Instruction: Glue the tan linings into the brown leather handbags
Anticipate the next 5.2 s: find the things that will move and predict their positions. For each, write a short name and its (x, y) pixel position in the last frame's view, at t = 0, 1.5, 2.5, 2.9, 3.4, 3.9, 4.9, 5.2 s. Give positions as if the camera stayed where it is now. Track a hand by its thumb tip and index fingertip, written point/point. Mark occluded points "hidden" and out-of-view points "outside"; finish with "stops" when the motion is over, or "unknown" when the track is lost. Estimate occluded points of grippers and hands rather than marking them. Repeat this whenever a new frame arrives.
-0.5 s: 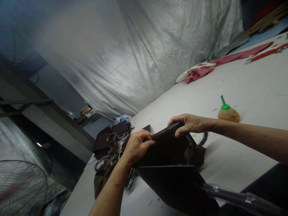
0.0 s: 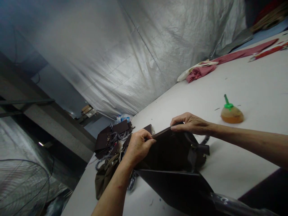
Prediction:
brown leather handbag with tan lining: (173, 169) (175, 171) (174, 171) (174, 170) (175, 170) (173, 161) (175, 162) (175, 162)
left hand: (154, 140)/(152, 143) (144, 148)/(140, 145) (144, 144)/(142, 145) (142, 144)/(141, 146) (145, 146)/(136, 135) (140, 145)/(140, 141) (141, 141)/(142, 140) (145, 140)/(145, 136)
right hand: (171, 129)/(173, 132) (159, 135)/(160, 139) (157, 136)/(156, 139) (158, 135)/(158, 140) (148, 141)/(149, 142) (153, 134)/(157, 138) stops

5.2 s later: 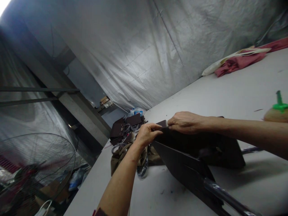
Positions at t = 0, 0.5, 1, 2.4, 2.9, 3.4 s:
brown leather handbag with tan lining: (194, 159) (197, 160) (203, 157) hidden hidden hidden
left hand: (161, 133)/(162, 129) (162, 133)/(164, 132) (159, 139)/(161, 138) (160, 152)/(162, 153) (173, 168)/(170, 171) (181, 178)/(181, 175)
right hand: (171, 127)/(174, 132) (169, 131)/(170, 135) (186, 134)/(186, 136) unknown

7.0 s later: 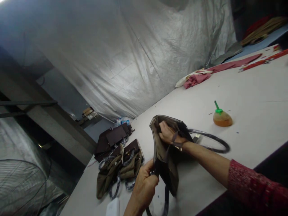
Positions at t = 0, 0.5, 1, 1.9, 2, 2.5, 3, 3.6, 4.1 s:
brown leather handbag with tan lining: (170, 150) (172, 152) (165, 168) (167, 171) (167, 171) (169, 174) (169, 169) (169, 168) (166, 167)
left hand: (156, 181)/(164, 167) (143, 170)/(146, 173) (133, 171)/(134, 179) (136, 170)/(137, 179) (135, 169)/(137, 178) (135, 158)/(137, 163) (136, 160)/(138, 166) (140, 157)/(141, 157) (142, 149)/(145, 151)

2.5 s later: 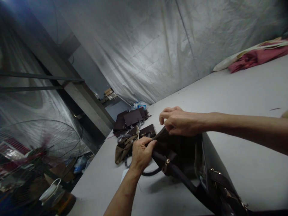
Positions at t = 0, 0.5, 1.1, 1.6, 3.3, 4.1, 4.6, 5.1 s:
brown leather handbag with tan lining: (194, 165) (196, 161) (195, 159) (192, 158) (193, 164) (213, 159) (209, 154) (209, 150)
left hand: (156, 140)/(158, 145) (158, 142)/(159, 148) (163, 141)/(163, 141) (165, 134)/(168, 135) (155, 131)/(154, 136) (173, 129)/(173, 130) (186, 132)/(185, 130) (185, 126)/(182, 129)
right hand: (170, 131)/(173, 134) (174, 123)/(176, 126) (172, 123)/(175, 126) (178, 121)/(179, 122) (178, 111)/(178, 114) (217, 124)/(207, 122) (229, 102)/(214, 98) (224, 123)/(219, 104)

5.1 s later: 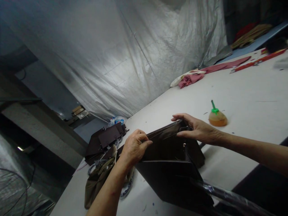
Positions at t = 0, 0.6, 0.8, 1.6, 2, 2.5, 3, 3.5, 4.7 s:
brown leather handbag with tan lining: (172, 162) (171, 160) (171, 160) (172, 163) (171, 166) (172, 166) (175, 173) (177, 171) (177, 167)
left hand: (151, 141)/(150, 146) (147, 139)/(145, 144) (147, 139)/(145, 143) (145, 140)/(144, 144) (142, 145)/(140, 147) (140, 144)/(138, 149) (139, 158)/(135, 149) (140, 147)/(138, 151) (136, 149)/(135, 151)
right hand: (177, 134)/(172, 118) (173, 125)/(171, 121) (172, 124)/(170, 123) (152, 132)/(159, 133) (151, 133)/(154, 136) (146, 139)/(147, 141) (149, 140)/(151, 144) (149, 139)/(152, 143) (143, 141)/(146, 143)

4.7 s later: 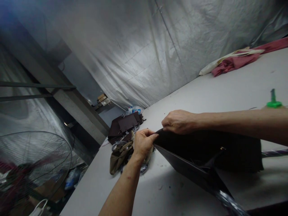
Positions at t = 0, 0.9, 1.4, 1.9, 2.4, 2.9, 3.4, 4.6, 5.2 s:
brown leather handbag with tan lining: (205, 159) (203, 147) (199, 121) (183, 154) (179, 161) (179, 162) (182, 160) (175, 163) (178, 162)
left hand: (158, 135)/(157, 136) (146, 143)/(148, 138) (167, 151)/(159, 139) (154, 158)/(154, 149) (153, 154)/(150, 148) (152, 154)/(151, 148) (151, 146)/(153, 147) (162, 135)/(163, 138) (164, 138)/(166, 136)
right hand: (166, 128)/(169, 131) (164, 114)/(168, 117) unknown

